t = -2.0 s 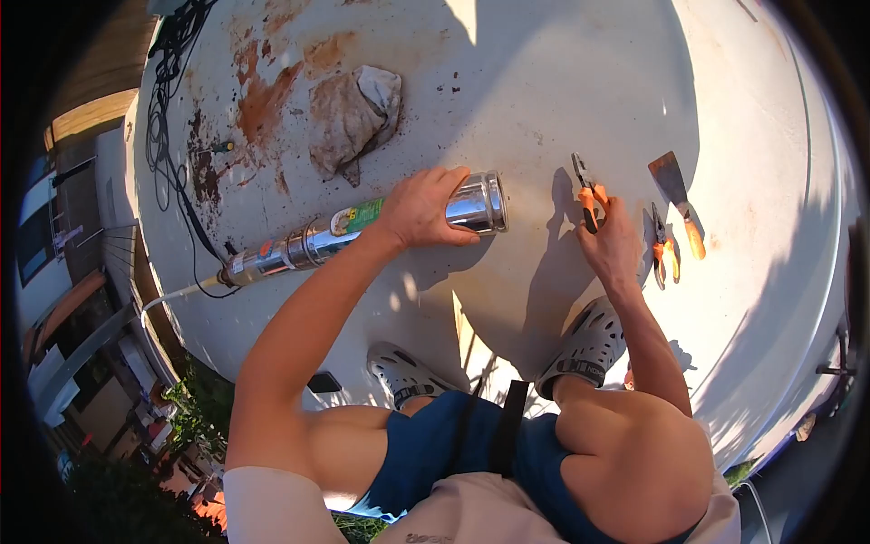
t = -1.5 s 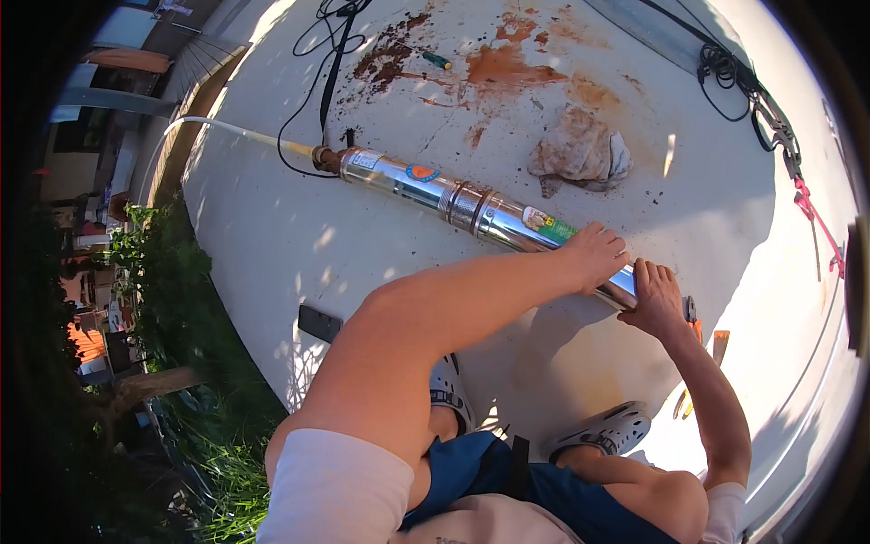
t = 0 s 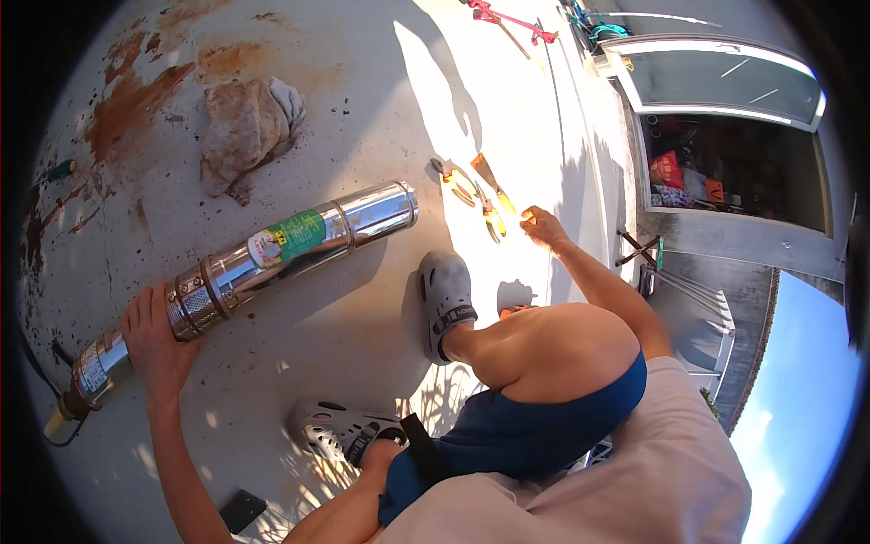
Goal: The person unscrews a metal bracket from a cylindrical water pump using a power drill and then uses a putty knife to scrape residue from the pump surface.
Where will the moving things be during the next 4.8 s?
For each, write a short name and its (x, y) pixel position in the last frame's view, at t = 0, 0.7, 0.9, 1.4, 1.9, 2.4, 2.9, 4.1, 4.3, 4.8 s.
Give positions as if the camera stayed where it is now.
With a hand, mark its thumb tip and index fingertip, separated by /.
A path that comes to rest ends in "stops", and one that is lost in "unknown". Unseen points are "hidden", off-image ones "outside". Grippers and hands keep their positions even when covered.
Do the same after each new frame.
stainless steel cylindrical water pump: (224, 283) (223, 294) (216, 303) (211, 297) (208, 298) (204, 300) stops
orange and black cordless drill: (514, 311) (508, 335) (517, 318) (497, 148) (139, 134) (202, 100) (180, 117) (110, 231) stops
left hand: (190, 337)/(162, 285) (177, 355)/(149, 309) (183, 355)/(158, 301) (208, 334)/(179, 285) (211, 318)/(187, 283) (208, 330)/(182, 287) (208, 336)/(179, 287) (215, 332)/(186, 278) stops
right hand: (518, 225)/(521, 220) (495, 358)/(503, 353) (503, 334)/(505, 334) (507, 192)/(492, 181) (256, 158)/(252, 153) (269, 141)/(253, 118) (246, 165)/(239, 163) (221, 203)/(217, 198) (227, 199)/(222, 194) (223, 195)/(219, 195)

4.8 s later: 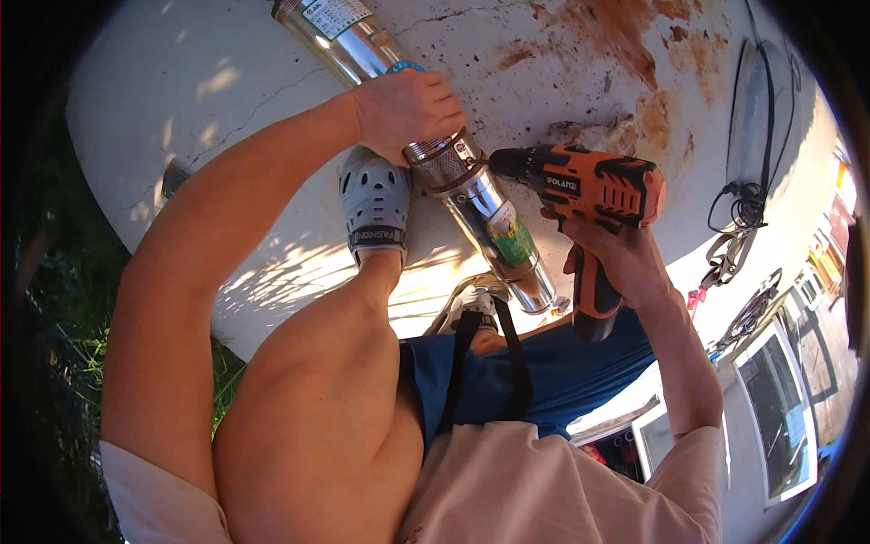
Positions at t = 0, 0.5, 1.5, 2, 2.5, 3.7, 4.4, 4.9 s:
orange and black cordless drill: (593, 201) (593, 198) (593, 197) (596, 188) (606, 187) (622, 168) (606, 180) (595, 188)
left hand: (402, 154)/(457, 120) (403, 155)/(456, 121) (409, 154)/(458, 123) (409, 154)/(457, 122) (411, 153)/(457, 122) (472, 102)/(475, 88) (327, 144)/(333, 128) (431, 160)/(459, 96)
right hand: (571, 226)/(561, 196) (567, 224)/(553, 199) (564, 226)/(555, 209) (567, 218)/(559, 207) (578, 218)/(566, 195) (620, 191)/(600, 163) unknown

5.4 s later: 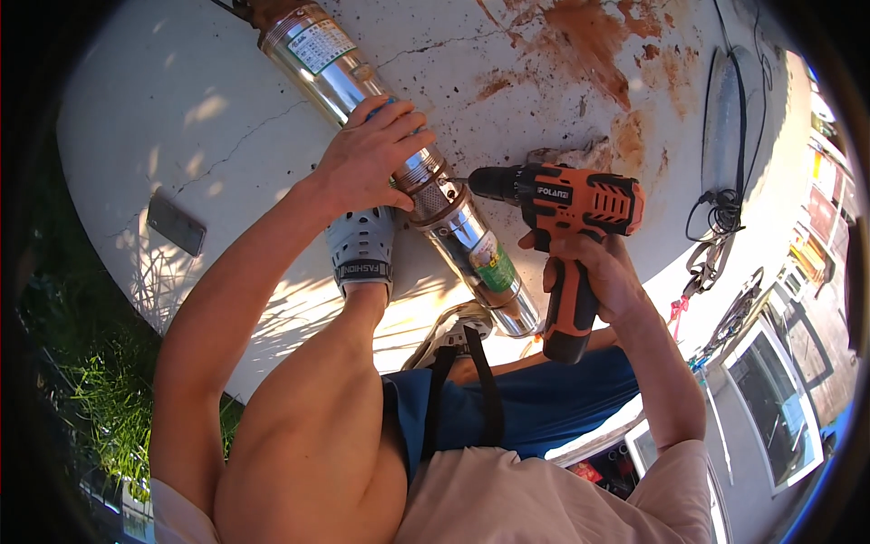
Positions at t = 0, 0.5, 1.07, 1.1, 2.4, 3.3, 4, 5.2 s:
orange and black cordless drill: (574, 215) (571, 215) (570, 211) (569, 210) (561, 203) (566, 198) (555, 189) (633, 183)
right hand: (557, 245)/(539, 219) (557, 247)/(538, 223) (556, 240)/(538, 222) (555, 240)/(538, 222) (547, 232)/(529, 216) (548, 239)/(534, 224) (544, 232)/(527, 206) (613, 219)/(600, 193)

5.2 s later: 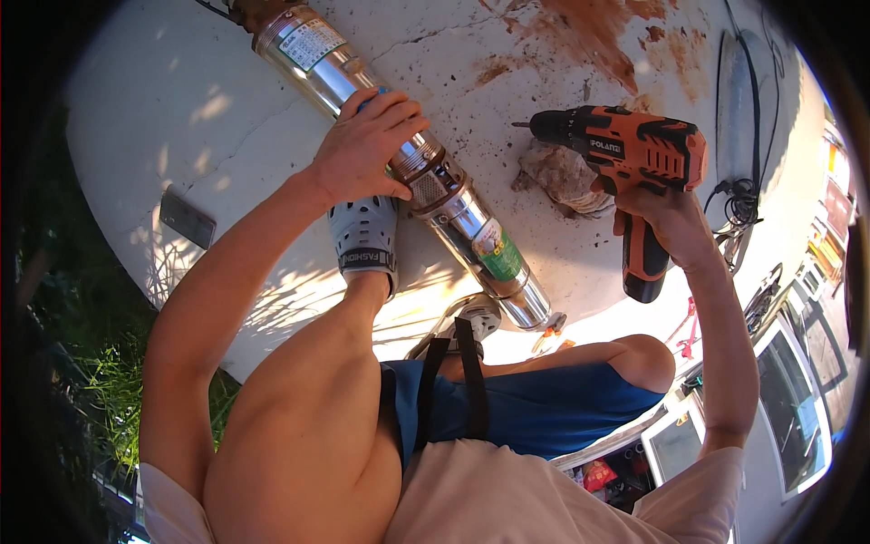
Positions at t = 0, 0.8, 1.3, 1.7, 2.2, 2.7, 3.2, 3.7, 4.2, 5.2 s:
orange and black cordless drill: (636, 163) (614, 220) (617, 235) stops
rusty perforated metal bracket: (435, 186) (435, 186) (435, 186) (436, 181) (451, 165) (443, 165) (406, 193) (411, 192) (424, 178) (394, 205)
left hand: (397, 190)/(428, 122) (393, 183)/(420, 118) (399, 183)/(425, 121) (425, 183)/(430, 130) (419, 185)/(436, 125) (391, 198)/(437, 147) (350, 225)/(362, 222) (366, 237)/(373, 223) (386, 240)/(366, 217) (341, 228)/(335, 237)
right hand: (617, 203)/(604, 176) (605, 239)/(635, 208) (478, 200)/(484, 172) (458, 177)/(458, 161) (523, 133)/(524, 123) (494, 129)/(493, 118) (481, 124)/(481, 119) (496, 119)/(499, 121) (494, 143)/(518, 123) (505, 323)/(555, 289)

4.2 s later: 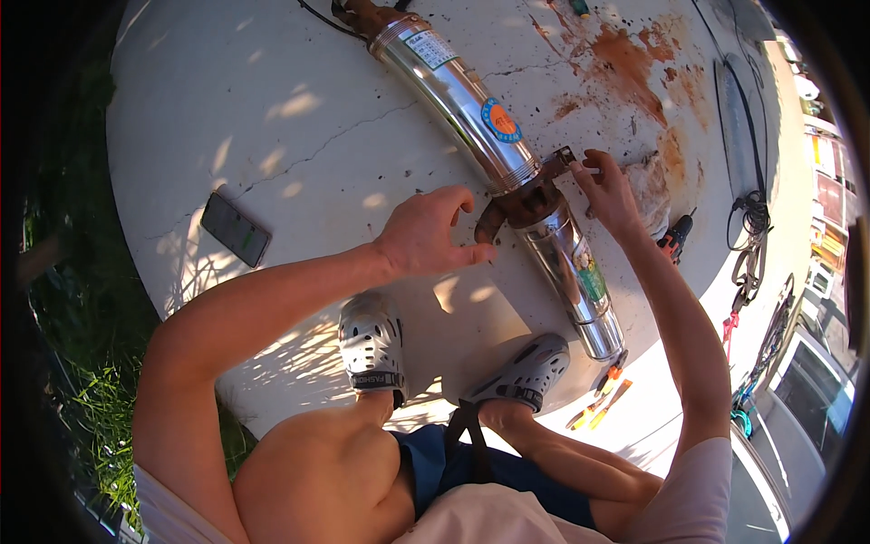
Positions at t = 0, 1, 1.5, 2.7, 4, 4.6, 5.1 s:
stainless steel cylindrical water pump: (517, 184) (510, 199) (501, 197) (479, 209) (490, 199) (509, 189) (520, 182)
rusty perforated metal bracket: (514, 201) (509, 225) (506, 222) (493, 215) (506, 216) stops
left hand: (489, 255)/(462, 234) (438, 243)/(431, 251) (429, 241)/(425, 247) (418, 277)/(403, 277) (470, 222)/(473, 218) (481, 209)/(478, 206) (486, 195)/(485, 204)
right hand: (571, 171)/(583, 158) (576, 362)/(616, 325) (572, 359)/(603, 322) (577, 391)/(609, 350) (567, 366)/(604, 318) (559, 318)/(588, 262) (568, 317)/(589, 256)

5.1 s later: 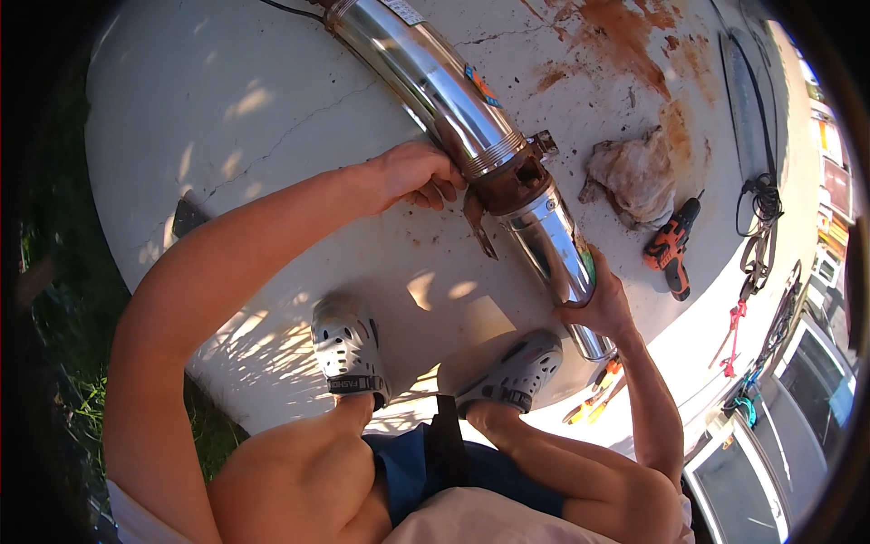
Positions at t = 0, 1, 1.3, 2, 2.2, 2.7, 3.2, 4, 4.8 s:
stainless steel cylindrical water pump: (500, 163) (523, 154) (531, 154) (493, 174) (485, 176) (472, 174) (465, 181) (457, 202) (463, 196)
left hand: (461, 179)/(461, 190) (491, 208)/(474, 180) (470, 198)/(469, 173) (416, 153)/(420, 138) (443, 111)/(460, 88) (496, 128)/(479, 115) (471, 141)/(463, 131) (426, 170)/(430, 146) (450, 151)/(449, 132)
right hand: (560, 312)/(584, 244) (566, 287)/(589, 218) (573, 286)/(590, 219) (538, 302)/(577, 238) (537, 303)/(576, 239) (528, 310)/(558, 237) (522, 318)/(552, 253) (518, 305)/(516, 282) (514, 310)/(521, 277)

